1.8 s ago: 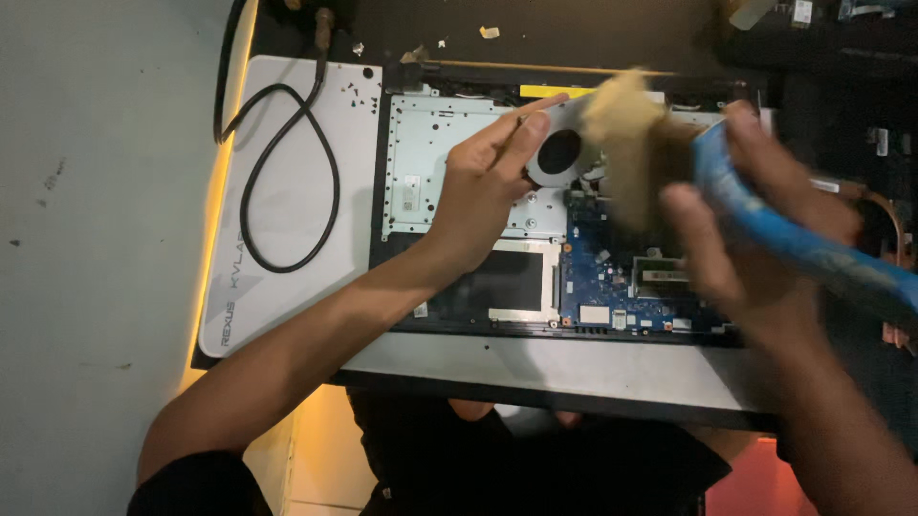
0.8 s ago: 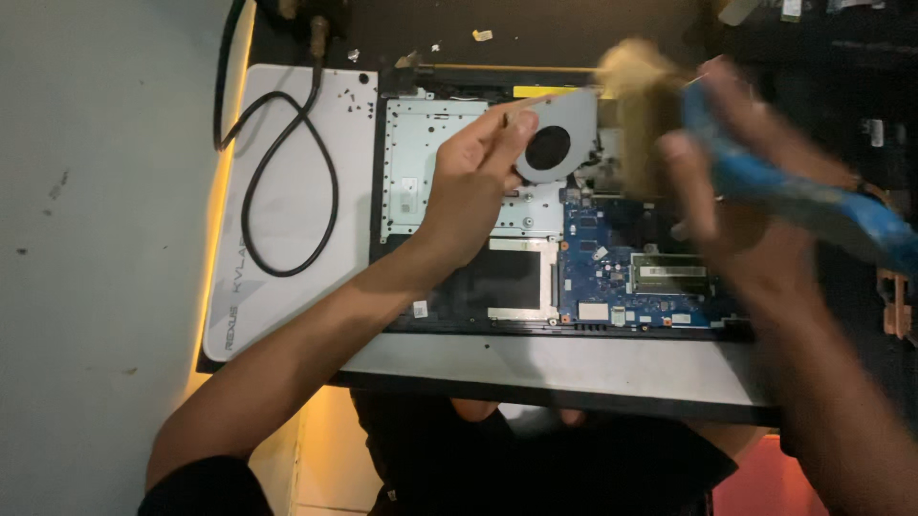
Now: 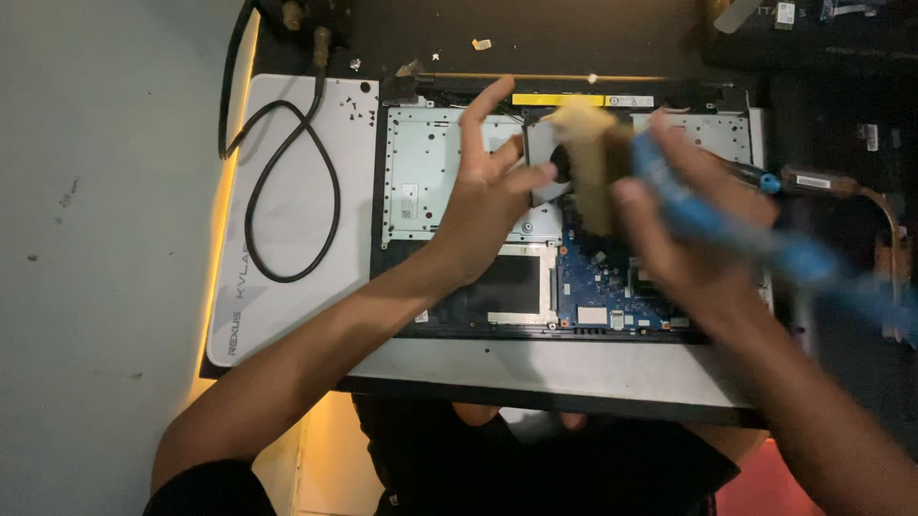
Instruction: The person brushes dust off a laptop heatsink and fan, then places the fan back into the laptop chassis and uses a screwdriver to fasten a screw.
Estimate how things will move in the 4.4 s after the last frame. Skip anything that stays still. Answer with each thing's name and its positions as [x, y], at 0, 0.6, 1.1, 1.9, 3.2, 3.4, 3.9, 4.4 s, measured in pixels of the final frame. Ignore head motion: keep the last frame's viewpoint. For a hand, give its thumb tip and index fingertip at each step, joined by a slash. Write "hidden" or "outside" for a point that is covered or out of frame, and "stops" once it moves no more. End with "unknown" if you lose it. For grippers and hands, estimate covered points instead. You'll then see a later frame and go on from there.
blue-handled paintbrush: [660, 186] [698, 184] [641, 245] [708, 40] [594, 39] stops
silver laptop cooling fan: [551, 158] [491, 172] [500, 232] [462, 124] [667, 211] [735, 148] [729, 129] [819, 100]
left hand: [549, 169]/[525, 98] [472, 106]/[523, 126] [493, 120]/[591, 159] [451, 70]/[455, 88] [695, 195]/[696, 110] [720, 129]/[705, 62] [647, 201]/[634, 189] [610, 353]/[644, 266]
right hand: [633, 183]/[662, 122] [661, 181]/[697, 109] [607, 246]/[626, 172] [731, 12]/[712, 23] [667, 265]/[688, 139] [709, 198]/[756, 91] [696, 161]/[758, 91] [805, 132]/[831, 65]

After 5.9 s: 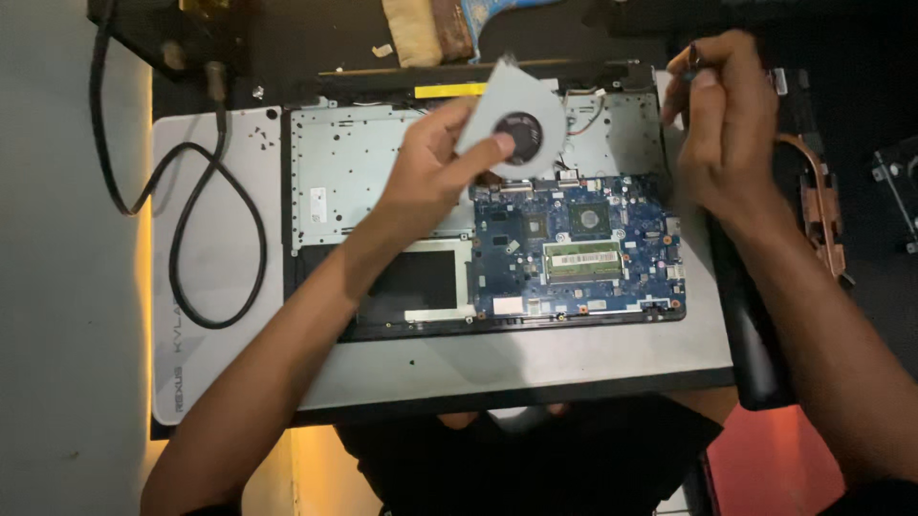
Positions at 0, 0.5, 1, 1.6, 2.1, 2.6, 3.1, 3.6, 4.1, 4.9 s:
silver laptop cooling fan: [515, 129] [621, 141] [655, 96] [615, 124] [615, 130] [613, 138] stops
blue and black screwdriver: [691, 69] [709, 137] [704, 111] hidden hidden [642, 135] hidden hidden hidden hidden
left hand: [510, 144]/[517, 122] [619, 118]/[569, 125] [612, 81]/[617, 80] [567, 173]/[570, 141] [568, 185]/[570, 150] [564, 191]/[572, 157] [561, 187]/[568, 148] stops
right hand: [697, 83]/[676, 71] [636, 179]/[645, 74] [643, 153]/[660, 49] [622, 172]/[611, 97] [623, 175]/[604, 106] [627, 186]/[604, 112] [619, 187]/[598, 116] [615, 182]/[597, 116] [614, 179]/[598, 118] [616, 180]/[596, 125]

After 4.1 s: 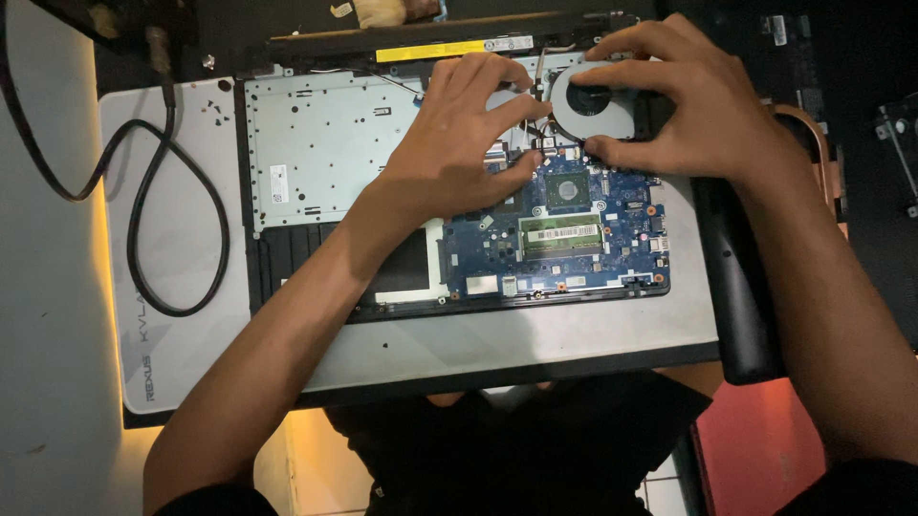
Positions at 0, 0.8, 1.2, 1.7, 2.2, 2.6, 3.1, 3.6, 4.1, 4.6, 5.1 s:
left hand: [539, 153]/[543, 110] [539, 154]/[541, 112] [538, 153]/[539, 113] [538, 153]/[550, 100] [539, 153]/[550, 97] [537, 153]/[563, 99] [536, 156]/[559, 101] [529, 146]/[551, 100] [552, 143]/[544, 140] [560, 146]/[564, 141] [566, 147]/[566, 144]
right hand: [595, 146]/[577, 79] [598, 147]/[576, 87] [597, 143]/[576, 86] [599, 143]/[573, 74] [607, 140]/[584, 65] [644, 96]/[624, 55] [624, 115]/[619, 56] [621, 116]/[621, 52] [612, 124]/[605, 72] stops

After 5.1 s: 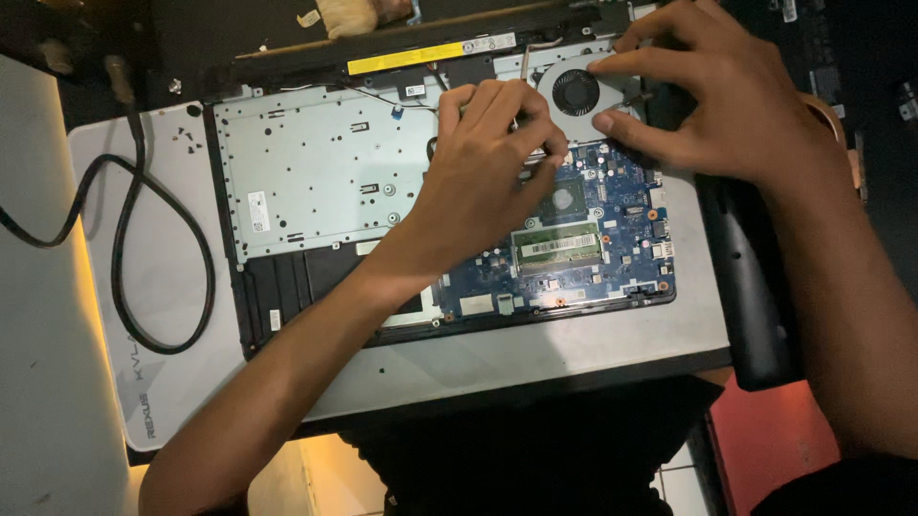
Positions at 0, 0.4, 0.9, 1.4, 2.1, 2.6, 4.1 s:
left hand: [559, 154]/[558, 151] [569, 151]/[559, 154] [557, 157]/[557, 151] [558, 151]/[556, 149] [557, 153]/[560, 150] [561, 147]/[567, 152] [574, 182]/[565, 151]

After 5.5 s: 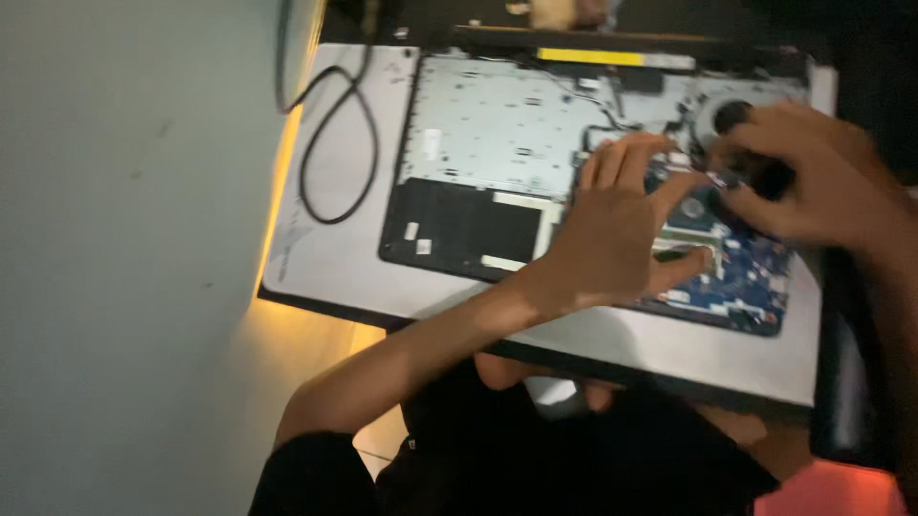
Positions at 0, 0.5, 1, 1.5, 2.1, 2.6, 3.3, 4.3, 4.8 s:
blue and black screwdriver: hidden hidden hidden [855, 85] [840, 85] [830, 91] [809, 123] stops
tiny screw: hidden hidden hidden hidden hidden [742, 83] [738, 101] stops
left hand: [703, 246]/[703, 182] [383, 60]/[399, 67] [399, 80]/[404, 82] [399, 68]/[397, 68] [705, 90]/[731, 87] [746, 84]/[744, 82] [737, 100]/[741, 98] [729, 95]/[730, 92] [737, 104]/[738, 92]

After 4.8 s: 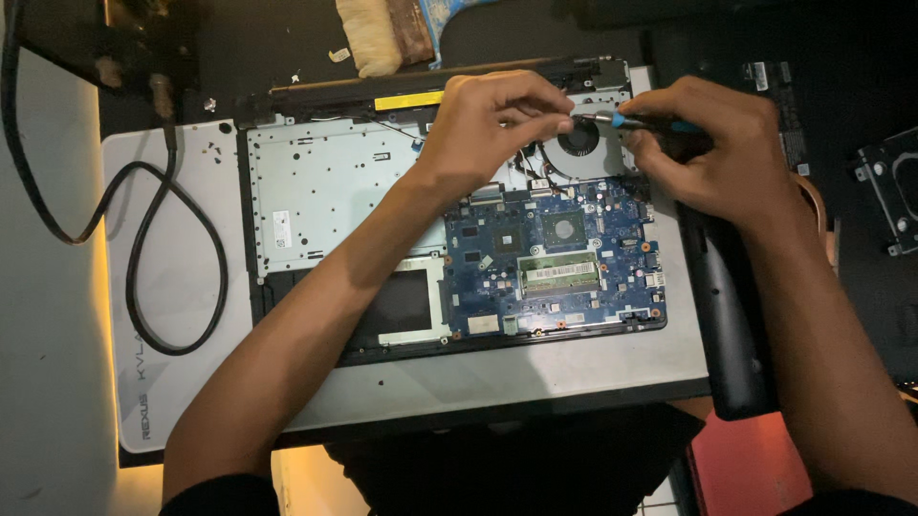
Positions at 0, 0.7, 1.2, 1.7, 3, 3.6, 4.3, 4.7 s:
blue and black screwdriver: [641, 123] [636, 122] [633, 118] [623, 127] [651, 110] [625, 87] [613, 63] [643, 30]
left hand: [574, 124]/[572, 112] [575, 115]/[569, 113] [570, 109]/[568, 96] [560, 114]/[556, 105] [572, 114]/[598, 99] [573, 122]/[576, 109] [572, 121]/[577, 105] [577, 120]/[576, 99]
right hand: [635, 129]/[624, 112] [623, 133]/[620, 113] [622, 127]/[613, 100] [614, 138]/[609, 114] [641, 116]/[645, 98] [624, 101]/[633, 83] [601, 79]/[628, 56] [610, 50]/[643, 28]

